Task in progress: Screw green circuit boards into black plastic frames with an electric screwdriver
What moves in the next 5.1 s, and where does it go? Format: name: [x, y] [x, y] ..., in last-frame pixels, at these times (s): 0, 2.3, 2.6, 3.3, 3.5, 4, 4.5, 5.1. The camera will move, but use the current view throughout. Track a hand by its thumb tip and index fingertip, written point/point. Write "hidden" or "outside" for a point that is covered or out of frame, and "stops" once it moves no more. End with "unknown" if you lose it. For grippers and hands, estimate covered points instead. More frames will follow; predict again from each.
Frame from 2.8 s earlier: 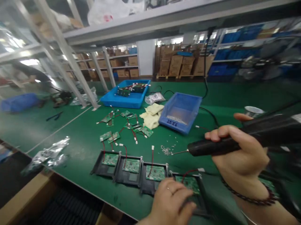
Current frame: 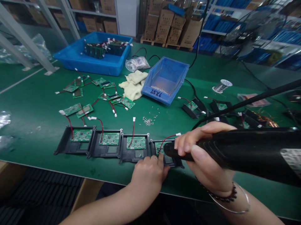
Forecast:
black electric screwdriver: [235, 150] hidden [276, 178] [264, 141] [274, 141] [299, 155] outside [200, 94]
black frame with circuit board: [166, 153] [168, 152] [168, 152] [165, 153] [163, 151] [186, 154] [239, 143] [235, 141]
black frame with circuit board: [135, 148] [135, 148] [135, 148] [135, 148] [135, 148] [133, 146] [134, 146] [157, 161]
left hand: [164, 166]/[161, 156] [170, 162]/[165, 167] [165, 160]/[167, 154] [167, 164]/[169, 155] [165, 162]/[169, 155] [157, 165]/[165, 160] [135, 162]/[144, 158] [152, 174]/[162, 174]

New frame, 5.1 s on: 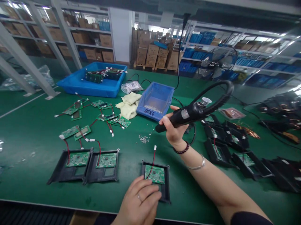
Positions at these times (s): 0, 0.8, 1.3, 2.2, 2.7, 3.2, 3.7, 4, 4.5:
black electric screwdriver: [183, 116] [246, 189] [253, 202] [242, 177] [238, 172] [230, 169] [227, 167] [225, 133] [182, 112]
left hand: [151, 196]/[161, 196] [158, 175]/[155, 166] [159, 181]/[157, 183] [151, 178]/[156, 172] [151, 177]/[156, 171] [151, 176]/[156, 171] [151, 175]/[157, 171] [152, 176]/[156, 171] [154, 177]/[161, 171]

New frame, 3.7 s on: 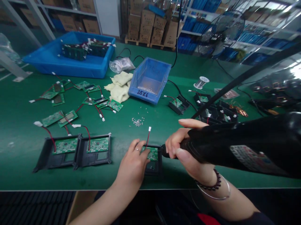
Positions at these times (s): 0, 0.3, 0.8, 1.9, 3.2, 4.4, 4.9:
black electric screwdriver: [226, 145] [230, 106] [178, 89] hidden [199, 133] [256, 138] [255, 154]
left hand: [144, 155]/[149, 151] [145, 156]/[149, 151] [147, 157]/[153, 151] [150, 150]/[147, 154] [156, 168]/[157, 164] [153, 167]/[155, 161] [158, 163]/[156, 164]
right hand: [170, 148]/[179, 123] [197, 120]/[195, 100] [157, 93]/[163, 85] unknown

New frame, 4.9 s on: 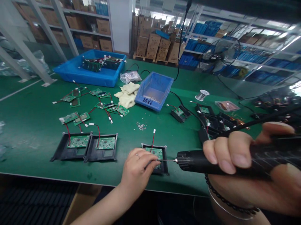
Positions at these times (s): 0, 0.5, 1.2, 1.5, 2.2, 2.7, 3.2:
black electric screwdriver: [226, 140] [228, 152] [220, 144] [242, 148] [260, 124] outside [259, 135]
black frame with circuit board: [155, 159] [155, 158] [155, 159] [155, 159] [195, 142] [200, 139] [185, 144]
black frame with circuit board: [103, 148] [103, 148] [103, 148] [103, 148] [103, 147] [131, 148] [142, 141]
left hand: [160, 159]/[158, 161] [164, 173]/[160, 162] [163, 173]/[158, 169] [150, 169]/[149, 167] [114, 161]/[114, 153] [138, 163]/[144, 159] [163, 155]/[167, 153]

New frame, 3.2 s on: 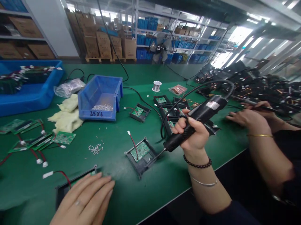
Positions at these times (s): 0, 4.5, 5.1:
black electric screwdriver: [195, 122] hidden [77, 202]
black frame with circuit board: [142, 157] [133, 152] hidden
black frame with circuit board: [78, 191] [66, 214] [90, 195]
left hand: [114, 192]/[123, 182] outside/[90, 203] [100, 201]/[100, 202]

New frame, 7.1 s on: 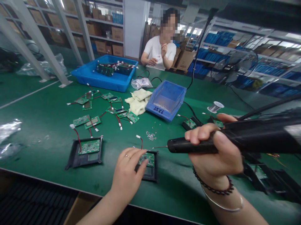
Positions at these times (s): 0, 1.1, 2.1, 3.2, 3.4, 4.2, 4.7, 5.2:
black electric screwdriver: [233, 139] [180, 146] [176, 153] [161, 134] [162, 113] [179, 118] [185, 108] [235, 160]
black frame with circuit board: [145, 165] [144, 162] [142, 161] [145, 162] [145, 162] [146, 163] [149, 161] [149, 159]
left hand: [144, 157]/[147, 152] [148, 175]/[143, 178] [142, 167]/[142, 168] [145, 176]/[149, 171] [145, 176]/[149, 171] [144, 176]/[148, 172] [147, 174]/[153, 172] [155, 164]/[155, 164]
right hand: [212, 133]/[220, 117] [166, 149]/[172, 126] [181, 154]/[180, 131] [144, 139]/[149, 122] [146, 123]/[149, 114] [153, 136]/[154, 112] [167, 108]/[174, 101] [264, 163]/[262, 132]

